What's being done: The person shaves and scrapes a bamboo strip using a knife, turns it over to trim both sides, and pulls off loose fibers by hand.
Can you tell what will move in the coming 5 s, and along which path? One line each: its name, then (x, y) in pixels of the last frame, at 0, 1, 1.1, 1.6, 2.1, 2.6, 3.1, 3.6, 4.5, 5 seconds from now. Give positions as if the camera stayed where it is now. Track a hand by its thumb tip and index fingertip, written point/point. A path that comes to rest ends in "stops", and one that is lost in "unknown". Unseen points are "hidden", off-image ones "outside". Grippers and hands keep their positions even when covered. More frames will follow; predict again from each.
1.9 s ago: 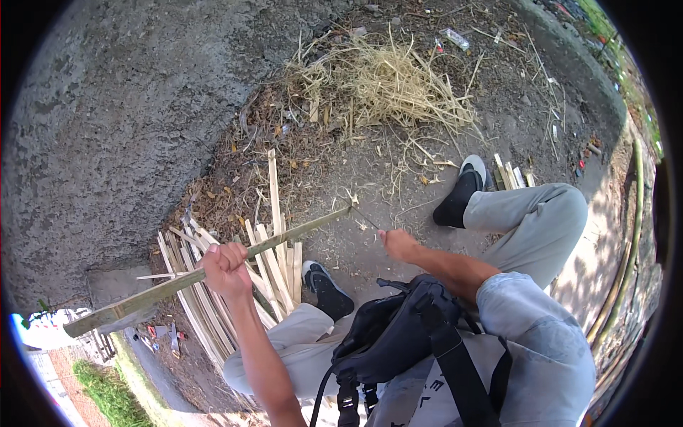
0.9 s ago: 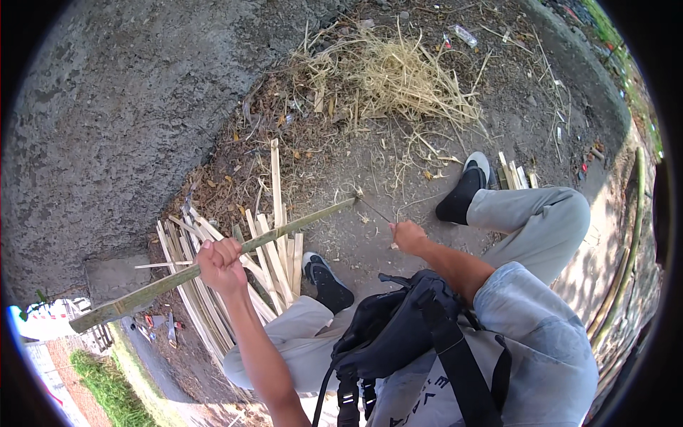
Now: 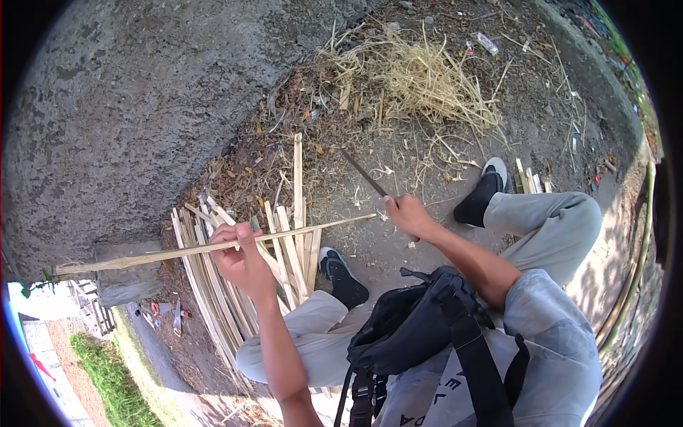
green-backed bamboo strip: (208, 248) (222, 255) (221, 246) (219, 266) (217, 262) (226, 270) (226, 271) (227, 287) (232, 295) (228, 293)
long knife with wooden handle: (374, 185) (343, 218) (338, 215) (291, 225) (327, 217) (349, 218) (352, 220) (366, 220) (382, 224) (371, 224)
left hand: (240, 224)/(238, 231) (236, 219)/(270, 228) (237, 210)/(269, 223) (230, 226)/(257, 237) (223, 224)/(252, 233) (233, 231)/(258, 240) (232, 232)/(260, 245) (227, 251)/(255, 261) (226, 263)/(256, 277) (226, 266)/(255, 273)
right hand: (386, 196)/(395, 212) (361, 222)/(382, 235) (359, 216)/(382, 232) (329, 227)/(357, 240) (349, 224)/(370, 238) (367, 224)/(385, 233) (368, 226)/(384, 238) (383, 233)/(397, 241) (391, 232)/(400, 237) (383, 233)/(394, 245)

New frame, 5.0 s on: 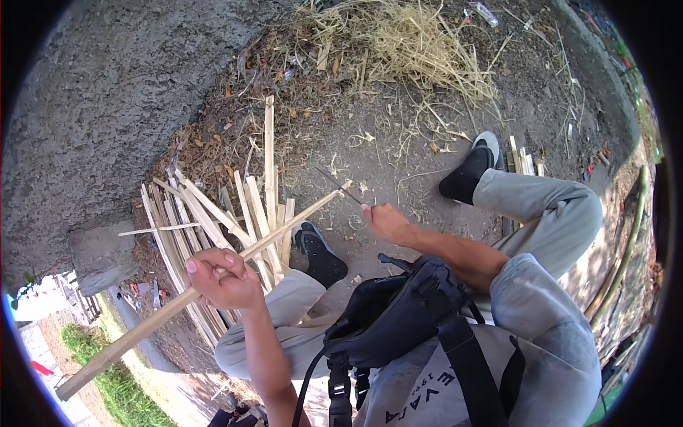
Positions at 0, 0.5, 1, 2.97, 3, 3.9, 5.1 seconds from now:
green-backed bamboo strip: (190, 295) (193, 276) (188, 285) (174, 278) (172, 276) (182, 279) (178, 271)
long knife with wooden handle: (350, 195) (333, 204) (334, 204) (349, 197) (346, 195) (334, 211) (364, 184)
left hand: (184, 263)/(218, 268) (171, 254)/(199, 274) (178, 253)/(206, 276) (173, 242)/(200, 262) (174, 238)/(201, 260) (199, 236)/(213, 261) (186, 232)/(206, 254)
right hand: (364, 206)/(375, 218) (344, 211)/(356, 222) (350, 205)/(360, 220) (369, 204)/(380, 215) (366, 202)/(378, 213) (360, 218)/(378, 230) (384, 191)/(399, 202)

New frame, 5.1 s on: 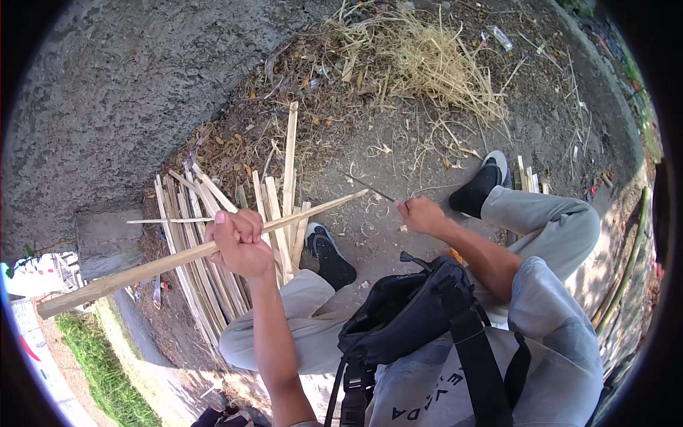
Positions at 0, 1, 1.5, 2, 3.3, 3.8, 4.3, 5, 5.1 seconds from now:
green-backed bamboo strip: (203, 250) (189, 110) (194, 123) (181, 141) (225, 168) (221, 185) (212, 174) (217, 150) (217, 149)
long knife with wooden handle: (380, 193) (386, 64) (368, 119) (369, 121) (410, 140) (408, 159) (392, 145) (389, 154) (388, 154)
left hand: (217, 213)/(233, 237) (243, 114)/(234, 120) (234, 110)/(232, 121) (199, 114)/(224, 114) (184, 141)/(209, 146) (172, 168)/(199, 168) (181, 164)/(198, 139) (191, 147)/(209, 136) (194, 142)/(209, 138)
right hand: (398, 200)/(411, 213) (412, 98)/(418, 129) (372, 150)/(388, 166) (374, 151)/(386, 169) (424, 164)/(429, 160) (430, 177)/(430, 171) (412, 169)/(418, 159) (396, 172)/(398, 157) (394, 173)/(397, 158)

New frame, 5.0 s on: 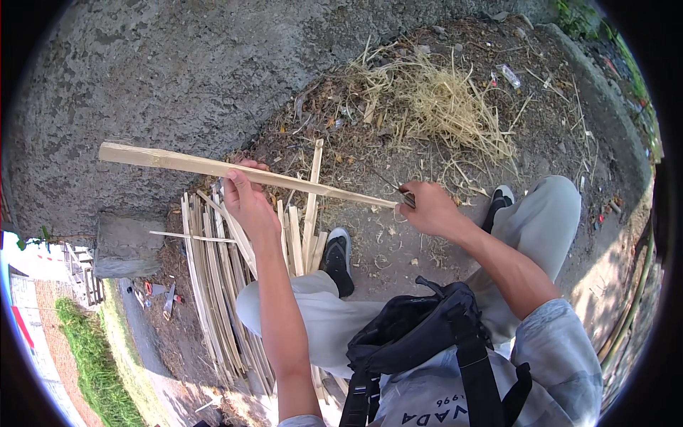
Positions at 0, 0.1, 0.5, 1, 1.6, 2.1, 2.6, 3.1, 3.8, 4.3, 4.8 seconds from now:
green-backed bamboo strip: (251, 174) (252, 174) (234, 204) (240, 180) (241, 181) (241, 171) (245, 161) (241, 156) (298, 92) (353, 70) (363, 60)
long knife with wooden handle: (398, 189) (397, 189) (390, 194) (388, 188) (385, 188) (386, 186) (384, 186) (389, 183) (404, 103) (418, 77) (425, 77)
left hand: (230, 168)/(245, 161) (233, 165)/(246, 164) (235, 187)/(247, 186) (290, 175)/(246, 156) (289, 170)/(256, 168) (295, 163)/(260, 160) (291, 157)/(253, 154) (284, 163)/(242, 146) (318, 126)/(322, 121) (343, 61)/(314, 41) (338, 40)/(338, 45)
right hand: (403, 205)/(406, 192) (401, 205)/(405, 192) (394, 207)/(398, 194) (392, 203)/(399, 195) (391, 205)/(398, 193) (396, 207)/(402, 197) (395, 206)/(401, 196) (398, 203)/(404, 192) (370, 167)/(396, 158) (383, 138)/(408, 131) (390, 132)/(412, 129)

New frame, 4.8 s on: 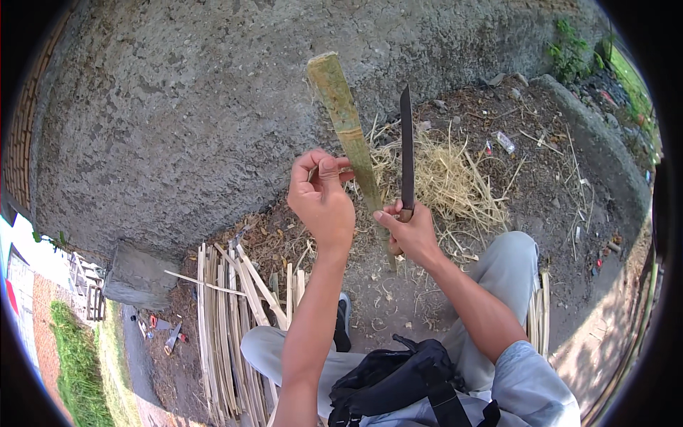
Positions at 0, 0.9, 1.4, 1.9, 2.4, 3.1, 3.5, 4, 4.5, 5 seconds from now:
green-backed bamboo strip: (357, 153) (372, 153) (379, 151) (386, 147) (388, 150) (388, 151) (388, 149) (392, 148) (377, 155) (374, 157)
long knife with wooden handle: (408, 165) (417, 168) (422, 166) (426, 169) (424, 170) (422, 169) (423, 169) (426, 168) (417, 171) (415, 171)
left hand: (330, 149)/(331, 152) (357, 141)/(357, 143) (360, 150)/(363, 160) (361, 156)/(355, 147) (350, 144)/(354, 150) (356, 69)/(354, 74) (340, 76)/(346, 86) (344, 142)/(345, 146) (360, 122)/(357, 113) (341, 112)/(349, 118)
right hand: (377, 213)/(396, 210) (386, 207)/(405, 209) (390, 208)/(409, 208) (393, 206)/(411, 208) (393, 208)/(411, 209) (392, 210)/(410, 210) (392, 210)/(409, 209) (395, 208)/(413, 209) (387, 211)/(406, 211) (388, 211)/(406, 212)

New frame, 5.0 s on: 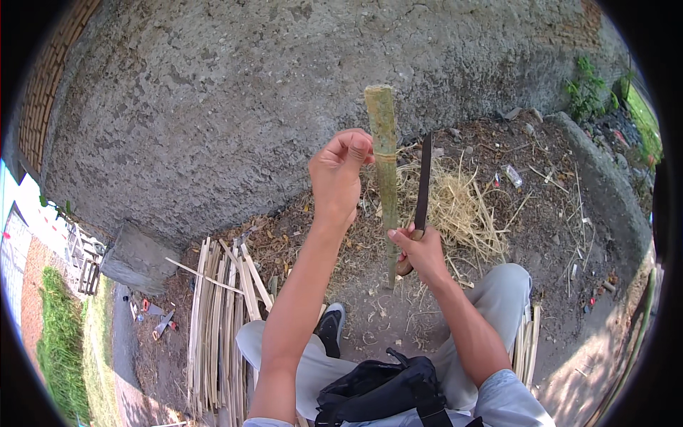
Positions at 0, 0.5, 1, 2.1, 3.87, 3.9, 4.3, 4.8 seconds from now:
green-backed bamboo strip: (386, 178) (383, 177) (379, 180) (367, 179) (346, 180) (345, 180) (346, 183) (360, 183)
long knife with wooden handle: (423, 195) (421, 195) (417, 196) (412, 194) (409, 199) (409, 200) (409, 195) (404, 183)
left hand: (363, 135)/(369, 140) (345, 92)/(344, 91) (348, 95)/(350, 105) (335, 159)/(342, 170) (332, 173)/(324, 168) (332, 170)/(322, 163) (345, 165)/(337, 144) (364, 160)/(332, 127)
right hand: (393, 230)/(409, 233) (391, 230)/(408, 232) (388, 232)/(405, 234) (383, 229)/(401, 231) (375, 235)/(398, 235) (374, 235)/(397, 235) (374, 235)/(396, 232) (372, 233)/(391, 230)

